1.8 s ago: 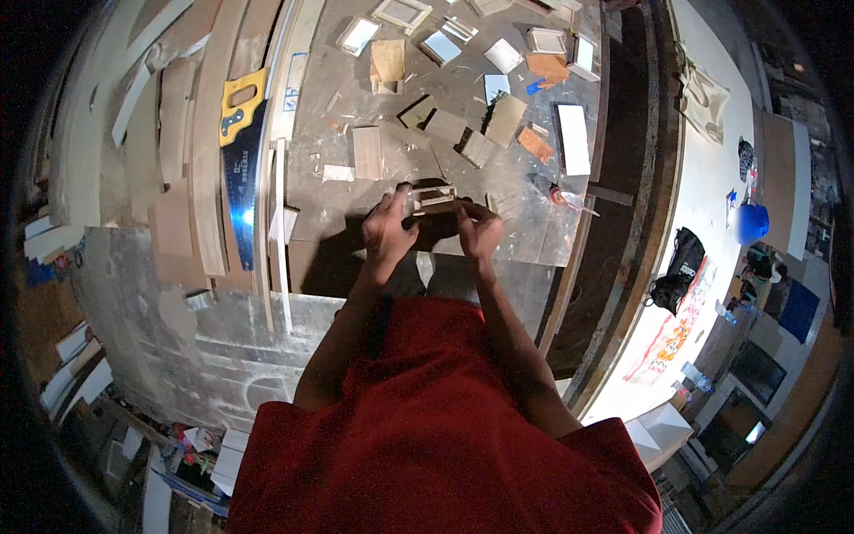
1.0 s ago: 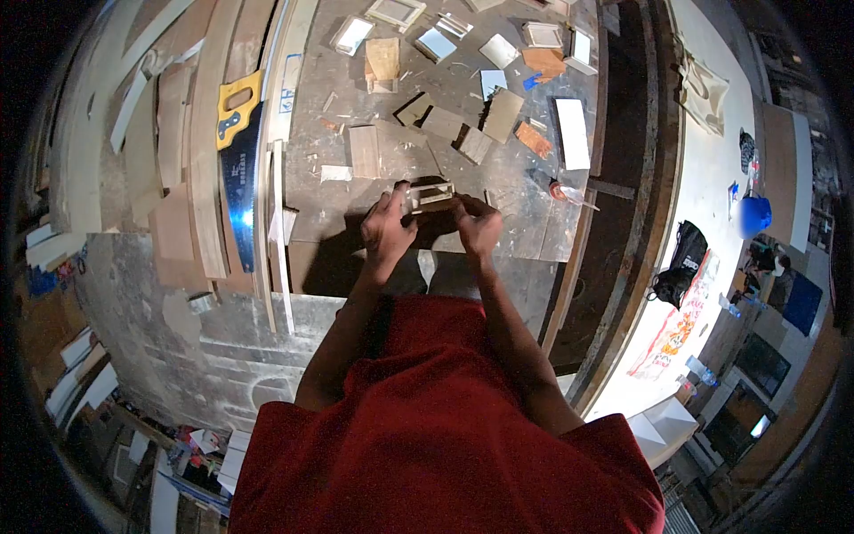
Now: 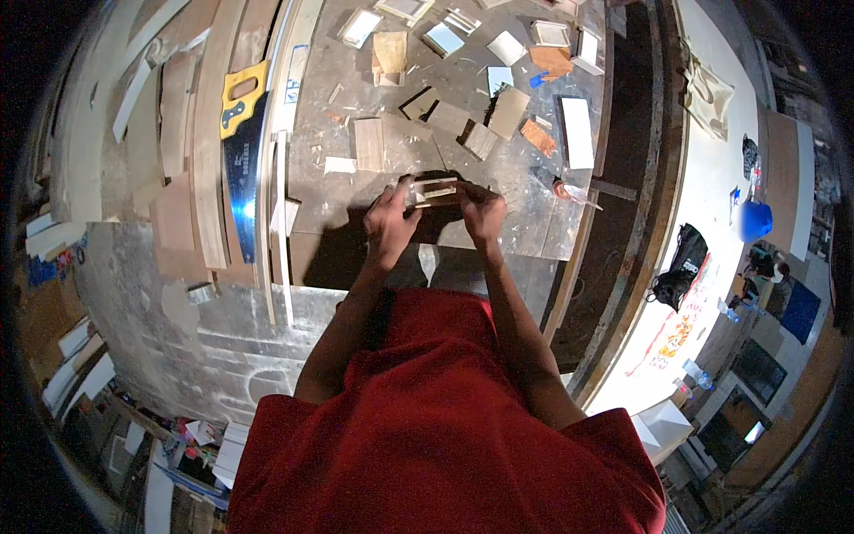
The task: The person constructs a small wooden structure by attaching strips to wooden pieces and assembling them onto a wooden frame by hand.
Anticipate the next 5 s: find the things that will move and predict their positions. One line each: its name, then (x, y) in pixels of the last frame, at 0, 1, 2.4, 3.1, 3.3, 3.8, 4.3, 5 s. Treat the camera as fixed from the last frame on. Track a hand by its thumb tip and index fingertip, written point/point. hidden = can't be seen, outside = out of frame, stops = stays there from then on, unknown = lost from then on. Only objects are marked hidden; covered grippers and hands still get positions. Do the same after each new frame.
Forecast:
short thin wooden strip: (438, 203) (438, 205) (433, 196) (434, 193) (433, 194) (408, 212) (407, 216) (405, 223)
left hand: (418, 211)/(409, 177) (423, 211)/(407, 179) (420, 212)/(402, 184) (411, 214)/(397, 187) (411, 211)/(397, 184) (403, 222)/(390, 195) (399, 208)/(391, 199) (396, 229)/(396, 222)
right hand: (463, 191)/(462, 184) (479, 195)/(479, 189) (464, 198)/(464, 187) (457, 196)/(460, 190) (455, 195)/(458, 190) (486, 204)/(493, 196) (489, 216)/(490, 211) (438, 237)/(436, 228)

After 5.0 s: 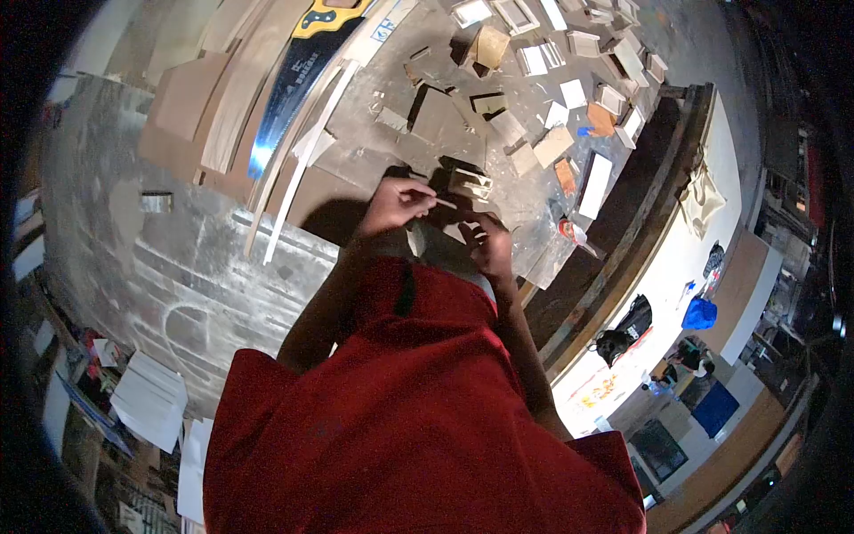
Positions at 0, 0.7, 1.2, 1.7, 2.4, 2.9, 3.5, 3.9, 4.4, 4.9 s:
short thin wooden strip: (442, 202) (459, 191) (459, 191) (458, 184) (392, 132) (385, 139) stops
long white wooden strip: (300, 163) (300, 163) (300, 163) (300, 163) (300, 163) (300, 163) (327, 133) (410, 191) (402, 202) (415, 207)
left hand: (433, 204)/(435, 197) (436, 184)/(434, 179) (439, 186)/(435, 180) (436, 183)/(429, 177) (387, 121)/(391, 102) (362, 111)/(353, 88) (327, 129)/(327, 116) (406, 200)/(407, 183) (407, 212)/(405, 209) (432, 226)/(430, 219)
right hand: (466, 227)/(467, 218) (480, 231)/(481, 224) (479, 230)/(480, 223) (481, 231)/(482, 225) (492, 226)/(490, 223) (494, 232)/(492, 231) (492, 231)/(491, 228) (495, 231)/(493, 231) (497, 238)/(495, 237) (505, 243)/(501, 241)

